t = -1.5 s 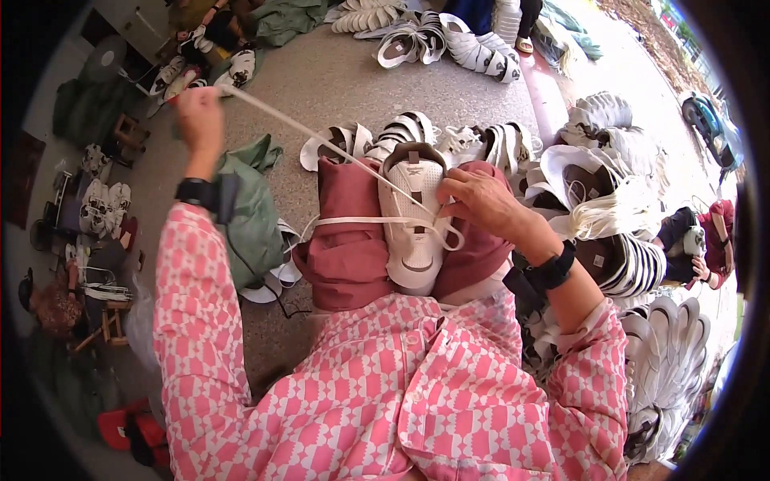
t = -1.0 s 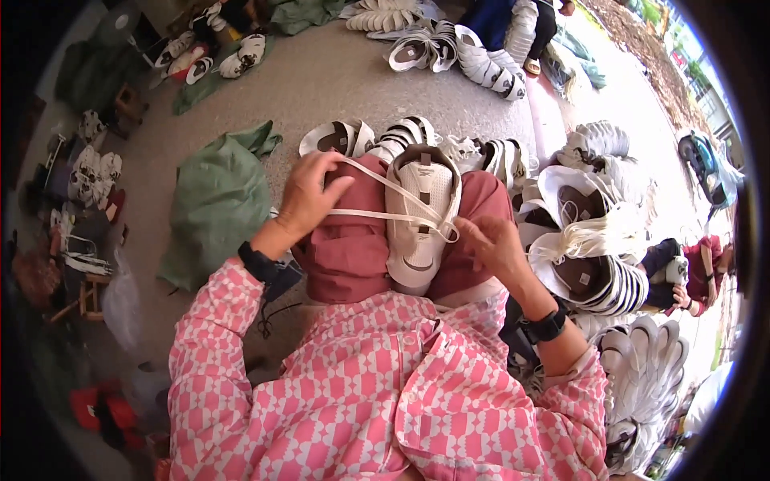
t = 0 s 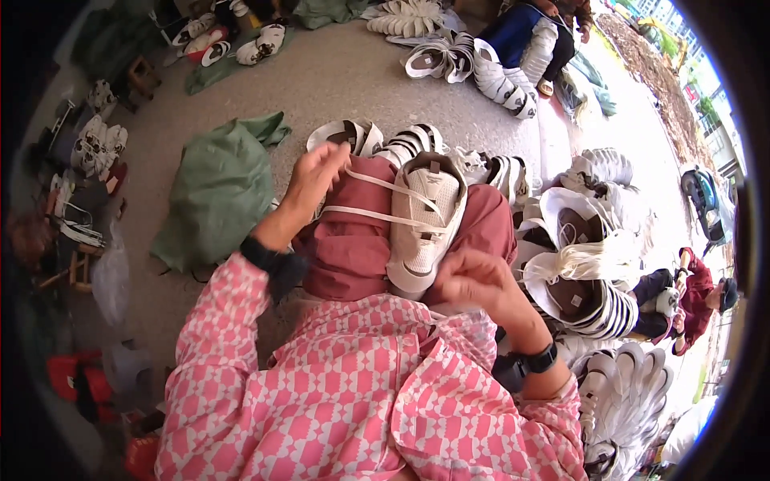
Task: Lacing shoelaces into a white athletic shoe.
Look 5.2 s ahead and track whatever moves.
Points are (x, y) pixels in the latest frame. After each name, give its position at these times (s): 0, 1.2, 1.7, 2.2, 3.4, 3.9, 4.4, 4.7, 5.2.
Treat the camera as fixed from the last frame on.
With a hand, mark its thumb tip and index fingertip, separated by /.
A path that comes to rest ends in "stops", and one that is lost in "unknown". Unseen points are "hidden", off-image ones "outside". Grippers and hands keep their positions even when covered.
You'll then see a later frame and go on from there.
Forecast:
white shoelace: (403, 214) (383, 216) (377, 217) (378, 222) (450, 216) (432, 231) (402, 238) (451, 230) (453, 227)
left hand: (348, 156)/(354, 166) (162, 190)/(167, 179) (142, 186)/(149, 175) (169, 162)/(182, 157) (407, 220)/(403, 213) (405, 227)/(419, 210) (410, 233)/(403, 214) (424, 240)/(415, 224) (410, 233)/(405, 227)
right hand: (451, 292)/(441, 282) outside/(377, 460) outside/(409, 468) (585, 415)/(535, 400) (558, 207)/(551, 201) (542, 232)/(544, 230) (422, 222)/(416, 218) (517, 167)/(516, 171) (630, 184)/(630, 176)

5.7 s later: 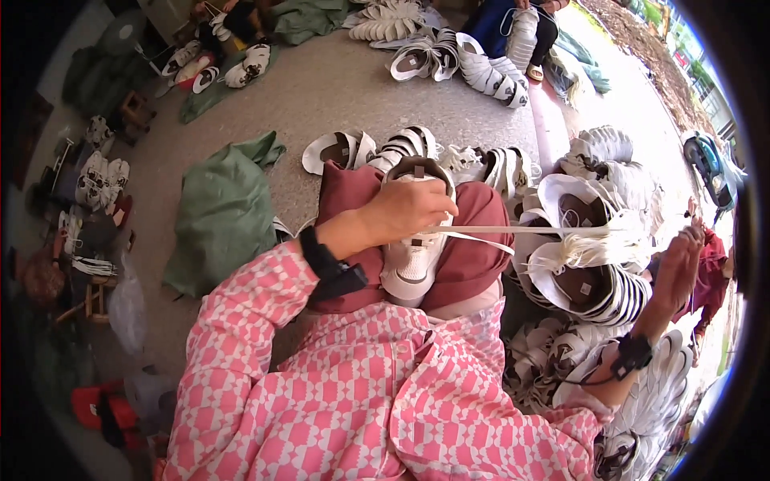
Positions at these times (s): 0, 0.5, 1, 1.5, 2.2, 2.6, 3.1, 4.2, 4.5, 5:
white shoelace: (463, 231) (438, 229) (393, 224) (404, 229) (412, 231) (419, 231) (411, 233) (438, 233) (447, 233) (445, 240)
left hand: (441, 223)/(443, 214) (375, 177)/(366, 179) (200, 210)/(208, 206) (203, 217)/(213, 212) (391, 225)/(384, 228) (397, 220)/(386, 223) (389, 222)/(393, 193) (398, 227)/(394, 220) (403, 226)/(398, 223) (430, 224)/(431, 218)
right hand: (698, 243)/(701, 229) (662, 261)/(661, 247) (494, 215)/(490, 210) (458, 233)/(455, 231) (456, 223)/(451, 203) (456, 221)/(451, 209) (454, 229)/(449, 216) (498, 154)/(493, 151) (631, 133)/(628, 127) (451, 230)/(443, 200)

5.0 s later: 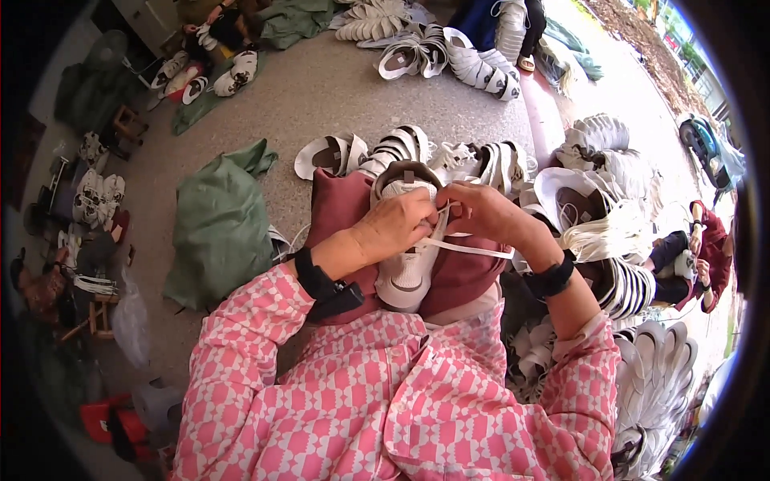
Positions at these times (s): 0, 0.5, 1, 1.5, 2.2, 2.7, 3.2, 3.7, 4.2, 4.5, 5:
white shoelace: (445, 243) (431, 238) (393, 207) (412, 223) (425, 215) (424, 217) (423, 212) (415, 222) (421, 218) (424, 221) (423, 225)
left hand: (430, 227)/(430, 221) (404, 209)/(398, 208) (194, 133)/(192, 135) (401, 224)/(401, 202) (408, 213)/(398, 214) (410, 215)/(399, 217) (392, 169)/(393, 177) (408, 202)/(406, 210) (412, 222)/(404, 209) (415, 224)/(409, 215) (422, 241)/(413, 226)
right hand: (450, 232)/(442, 202) (449, 220)/(448, 205) (444, 217)/(443, 204) (441, 237)/(439, 230) (448, 251)/(435, 238) (442, 236)/(442, 230) (447, 242)/(452, 239) (456, 210)/(451, 197) (449, 203)/(447, 195) (449, 209)/(442, 200) (433, 242)/(427, 223)

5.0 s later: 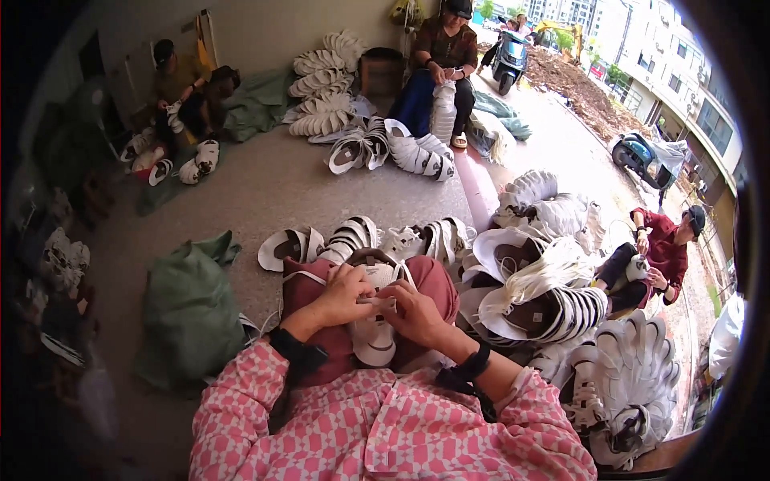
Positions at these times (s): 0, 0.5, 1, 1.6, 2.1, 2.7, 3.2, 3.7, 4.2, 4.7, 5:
white shoelace: (378, 298) (384, 301) (371, 308) (367, 304) (374, 306) (376, 306) (377, 305) (377, 306) (376, 305) (376, 303) (359, 298)
left hand: (379, 311)/(369, 301) (378, 316)/(369, 324) (215, 258)/(230, 288) (130, 297)/(134, 294) (168, 280)/(183, 274) (367, 289)/(363, 290) (367, 289)/(366, 293) (366, 285)/(369, 291) (362, 291)/(360, 286) (366, 294)/(363, 289) (204, 256)/(204, 247)
right hand: (388, 311)/(381, 296) (401, 293)/(401, 286) (455, 274)/(452, 270) (554, 285)/(550, 281) (571, 282)/(569, 275) (397, 298)/(393, 294) (391, 290)/(393, 289) (393, 295)/(391, 293) (390, 289)/(387, 283) (390, 283)/(390, 274) (438, 255)/(438, 250)

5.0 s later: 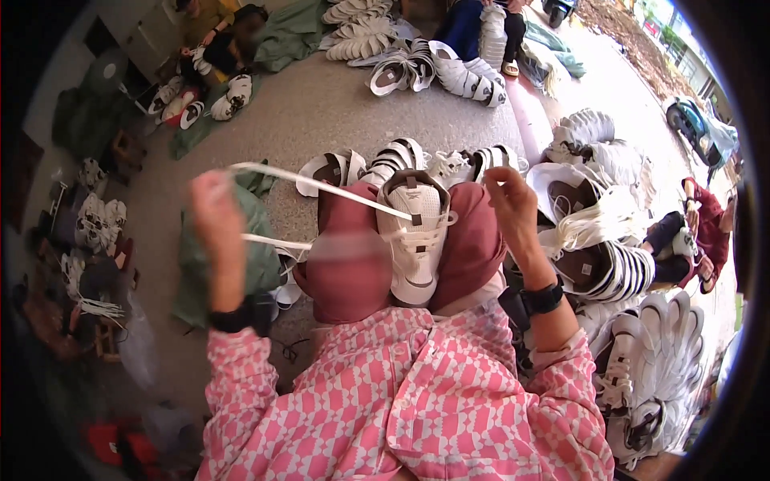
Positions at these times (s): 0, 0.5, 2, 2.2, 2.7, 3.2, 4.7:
white shoelace: (397, 226) (393, 231) (415, 221) (409, 224) (366, 238) (441, 229) (391, 263)
white athletic shoe upper: (414, 237) (414, 237) (411, 239) (408, 239) (439, 265) (435, 244) (409, 237)
left hand: (223, 188)/(223, 179) (352, 232)/(347, 226) (384, 234)/(386, 230) (380, 231)/(385, 224) (450, 199)/(454, 181) (426, 221)/(433, 230) (265, 224)/(270, 220)
right hand: (489, 183)/(489, 176) (452, 213)/(449, 207) (432, 225)/(426, 212) (419, 196)/(418, 182) (426, 231)/(414, 216) (467, 197)/(455, 197) (422, 196)/(431, 193)

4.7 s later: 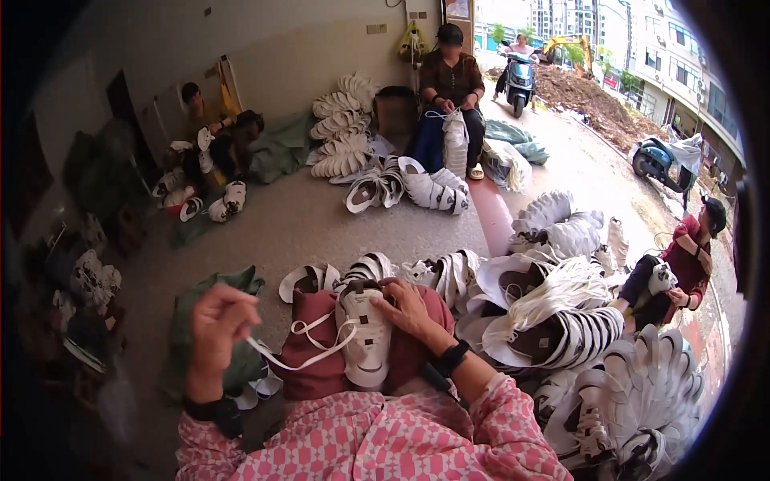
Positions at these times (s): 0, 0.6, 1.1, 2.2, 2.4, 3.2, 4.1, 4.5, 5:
white shoelace: (331, 343) (343, 345) (346, 346) (343, 349) (344, 349) (348, 348) (349, 346) stops
left hand: (244, 307)/(248, 305) (364, 317)/(364, 312) (354, 321)/(354, 316) (354, 333)/(355, 328) (352, 334)/(355, 329) (352, 330)/(354, 324) (352, 318)/(347, 316) (360, 318)/(357, 317) (357, 318)/(355, 317)
right hand: (374, 300)/(384, 298) (367, 307)/(375, 287) (369, 310)/(371, 301) (370, 309)/(367, 303) (369, 307)/(367, 303) (370, 305)/(368, 303) (372, 301)/(368, 301) (372, 300)/(368, 301) (378, 321)/(365, 298)

